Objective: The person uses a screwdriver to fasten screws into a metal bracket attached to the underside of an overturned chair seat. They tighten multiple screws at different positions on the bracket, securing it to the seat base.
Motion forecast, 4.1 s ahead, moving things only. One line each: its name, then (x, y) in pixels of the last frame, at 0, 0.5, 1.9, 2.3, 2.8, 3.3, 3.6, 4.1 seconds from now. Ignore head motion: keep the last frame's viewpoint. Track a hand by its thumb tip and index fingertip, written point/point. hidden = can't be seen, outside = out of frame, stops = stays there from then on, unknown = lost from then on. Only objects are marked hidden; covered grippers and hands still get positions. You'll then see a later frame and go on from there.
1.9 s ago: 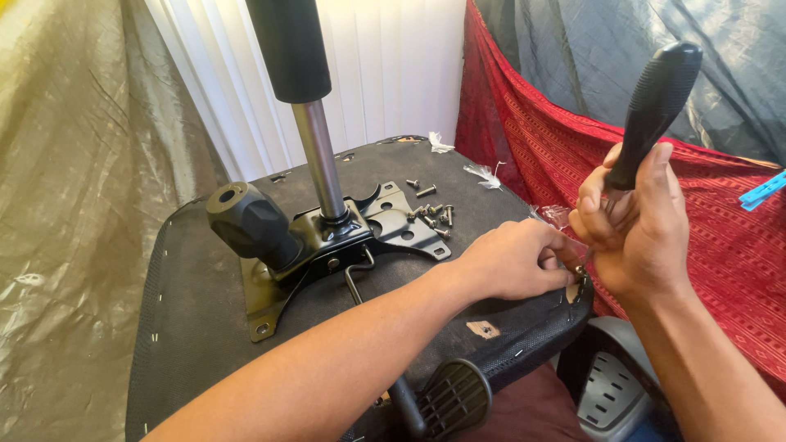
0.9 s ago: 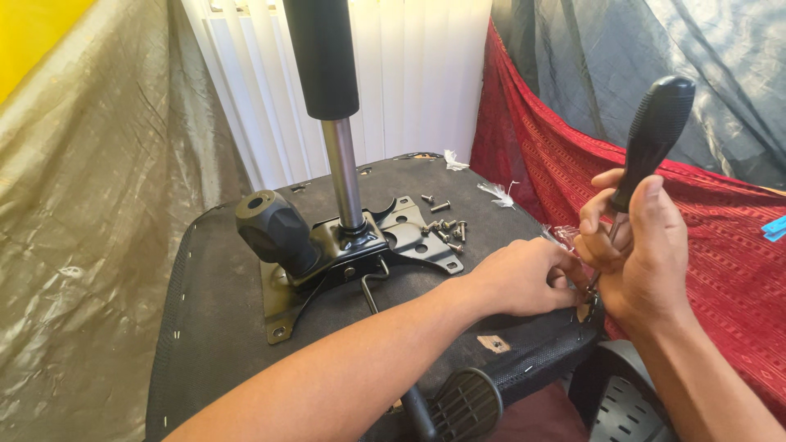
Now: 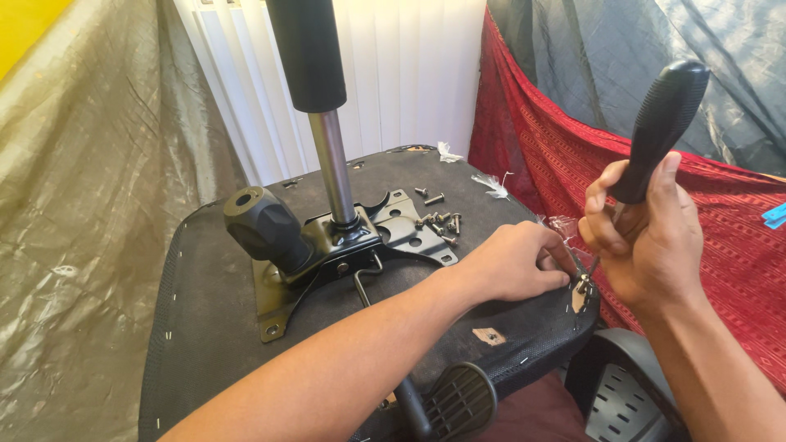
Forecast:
black-handled screwdriver: (640, 169) (648, 166) (651, 169) (654, 167) (668, 163) (663, 168) (663, 166) (641, 168)
left hand: (560, 282)/(568, 272) (561, 275)/(553, 265) (578, 288)/(591, 272) (586, 285)/(583, 272) (583, 291)/(588, 271) (585, 291)/(577, 275) (583, 291)/(580, 274) (597, 275)/(601, 271)
right hand: (683, 159)/(609, 179) (697, 153)/(618, 178) (703, 151)/(621, 176) (705, 149)/(628, 169) (710, 151)/(656, 171) (701, 157)/(653, 171) (702, 158)/(650, 171) (675, 153)/(632, 157)

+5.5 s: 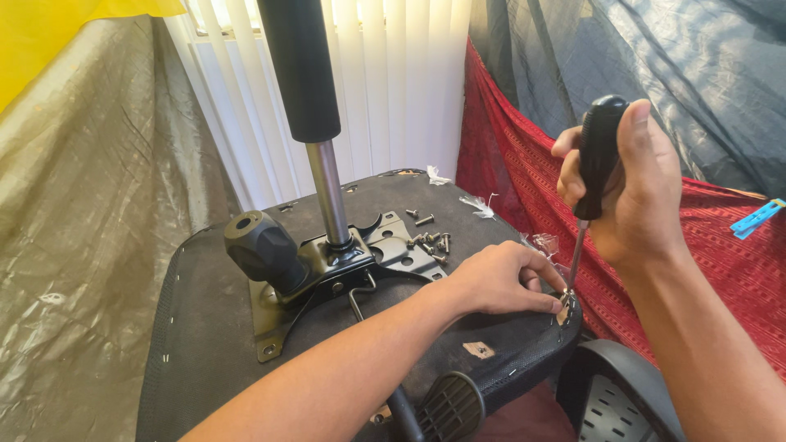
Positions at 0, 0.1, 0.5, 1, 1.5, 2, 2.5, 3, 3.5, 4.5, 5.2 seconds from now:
black-handled screwdriver: (592, 190) (591, 191) (590, 194) (590, 194) (604, 191) (599, 193) (544, 193) (516, 205) (498, 209) (503, 217) (503, 228)
black chair seat: (352, 311) (352, 311) (352, 311) (352, 311) (352, 311) (352, 311) (352, 311) (352, 311) (381, 311) (361, 320) (346, 329)
small silver screw: (569, 296) (569, 295) (569, 295) (570, 294) (570, 292) (569, 254) hidden hidden hidden hidden hidden
left hand: (554, 311)/(556, 292) (554, 311)/(557, 294) (555, 311)/(557, 297) (556, 312)/(558, 296) (560, 309)/(563, 290) (578, 271)/(556, 268) (478, 223)/(458, 208) (429, 226)/(423, 217) (403, 227)/(401, 224) (216, 276)/(200, 257) (202, 278)/(181, 260)
right hand: (657, 112)/(588, 129) (664, 105)/(580, 129) (655, 118)/(583, 135) (662, 111)/(579, 135) (666, 115)/(602, 132) (644, 119)/(599, 139) (540, 152)/(533, 161) (483, 201)/(495, 200) (467, 212)/(491, 213) (483, 229)/(500, 219) (480, 237)/(507, 234)

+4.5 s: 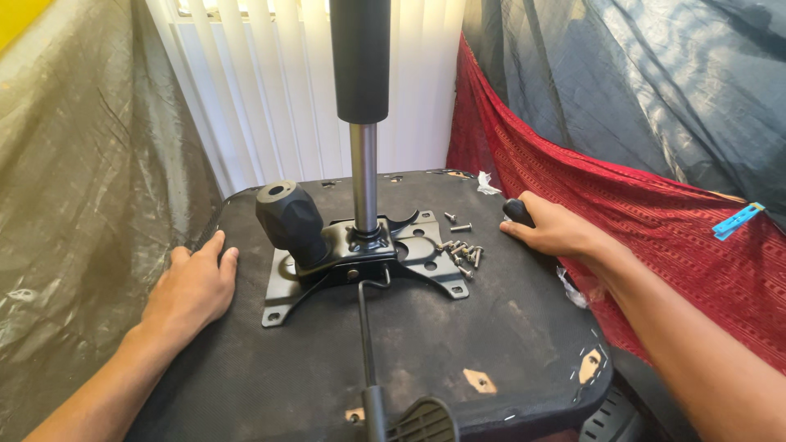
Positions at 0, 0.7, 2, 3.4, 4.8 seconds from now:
black-handled screwdriver: (522, 215) (522, 226) (503, 189) (504, 276) (490, 272)
black chair seat: (375, 307) (359, 314) (363, 303) (385, 319) (385, 319)
metal chair bracket with gas cylinder: (362, 254) (362, 254) (362, 254) (405, 262) (391, 253)
left hand: (232, 252)/(216, 232) (219, 252)/(197, 233) (213, 261)/(175, 265) (431, 284)/(440, 260) (436, 306)/(447, 284)
right hand: (501, 226)/(517, 217) (498, 233)/(524, 233) (490, 201)/(504, 191) (485, 321)/(485, 304) (475, 316)/(463, 312)

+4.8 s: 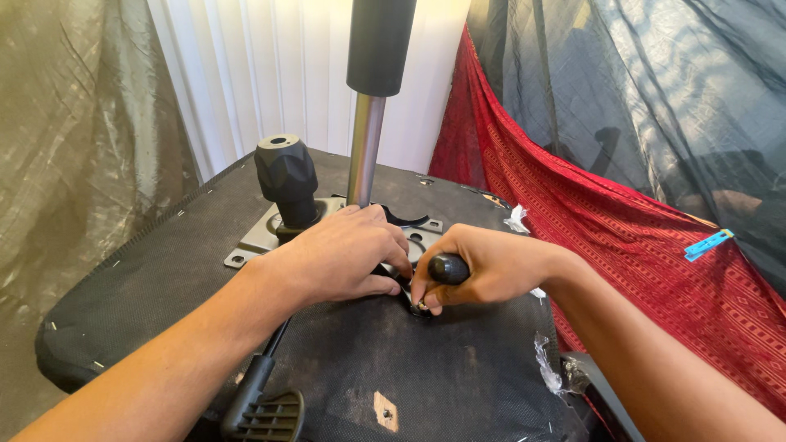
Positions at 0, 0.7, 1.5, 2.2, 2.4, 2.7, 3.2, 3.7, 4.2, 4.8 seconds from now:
black-handled screwdriver: (451, 269) (446, 266) (447, 274) (448, 283) (447, 280) (462, 270) (455, 279) (442, 281) (440, 272) (431, 279)
small silver screw: (420, 306) (420, 305) (416, 300) (414, 292) (420, 290) (422, 291) (425, 293) (418, 292) hidden hidden
left hand: (393, 298)/(408, 278) (391, 296)/(407, 278) (391, 293)/(402, 275) (393, 288)/(399, 267) (395, 285)/(401, 257) (396, 285)/(403, 258) stops
right hand: (430, 312)/(419, 306) (432, 304)/(419, 301) (431, 301)/(416, 295) (427, 304)/(417, 286) (421, 307)/(424, 284) (442, 293)/(415, 261) (441, 298)/(422, 288) (431, 299)/(420, 289) (417, 302)/(429, 276) (410, 303)/(417, 281)

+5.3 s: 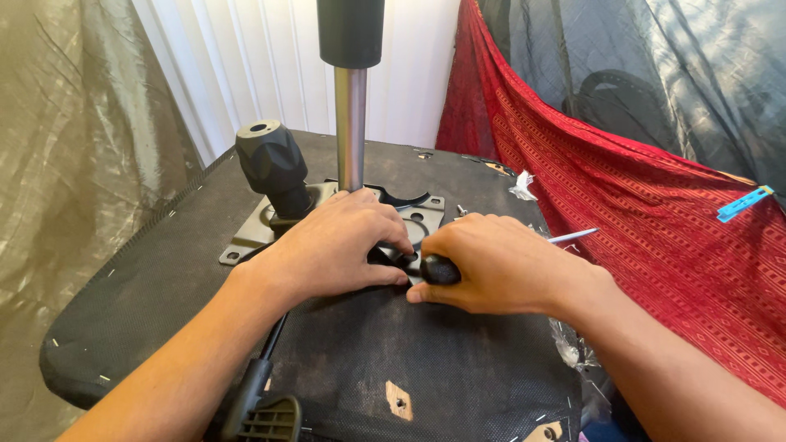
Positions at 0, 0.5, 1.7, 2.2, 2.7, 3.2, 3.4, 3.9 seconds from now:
black-handled screwdriver: (443, 268) (445, 261) (441, 187) (437, 189) (439, 185) (456, 182) stops
small silver screw: hidden hidden (423, 303) (422, 301) (422, 294) (441, 300) (441, 298) (445, 294)
left hand: (400, 284)/(410, 258) (403, 283)/(409, 258) (426, 275)/(427, 279) (427, 277)/(430, 281) (421, 273)/(441, 273) (416, 230)/(438, 220) (434, 235)/(446, 229) (367, 154)/(384, 144)
right hand: (418, 301)/(434, 268) (418, 293)/(426, 265) (435, 100)/(404, 126) (467, 90)/(406, 131) (453, 94)/(431, 119) (499, 74)/(432, 114) (480, 88)/(446, 114) (502, 69)/(429, 116)

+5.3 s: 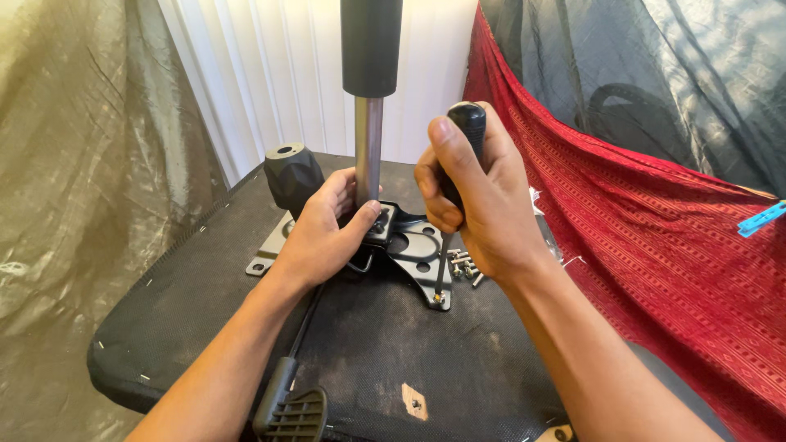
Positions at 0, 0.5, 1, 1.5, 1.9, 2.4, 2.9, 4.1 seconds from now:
black-handled screwdriver: (454, 192) (443, 174) (452, 166) (444, 179) (452, 167) (449, 169) (448, 173) (442, 179)
metal chair bracket with gas cylinder: (368, 233) (368, 221) (376, 217) (376, 216) (374, 214) (373, 215) (367, 216) (361, 220)
small silver screw: (438, 298) (439, 282) (447, 273) (446, 273) (444, 273) (443, 274) (437, 278) (430, 282)
left hand: (377, 206)/(372, 173) (377, 194)/(370, 161) (369, 192)/(365, 160) stops
right hand: (446, 116)/(442, 141) (478, 86)/(411, 132) (503, 72)/(424, 120) (437, 115)/(431, 116) (504, 86)/(428, 117) (495, 89)/(425, 118) (490, 90)/(409, 130) (488, 106)/(411, 143)

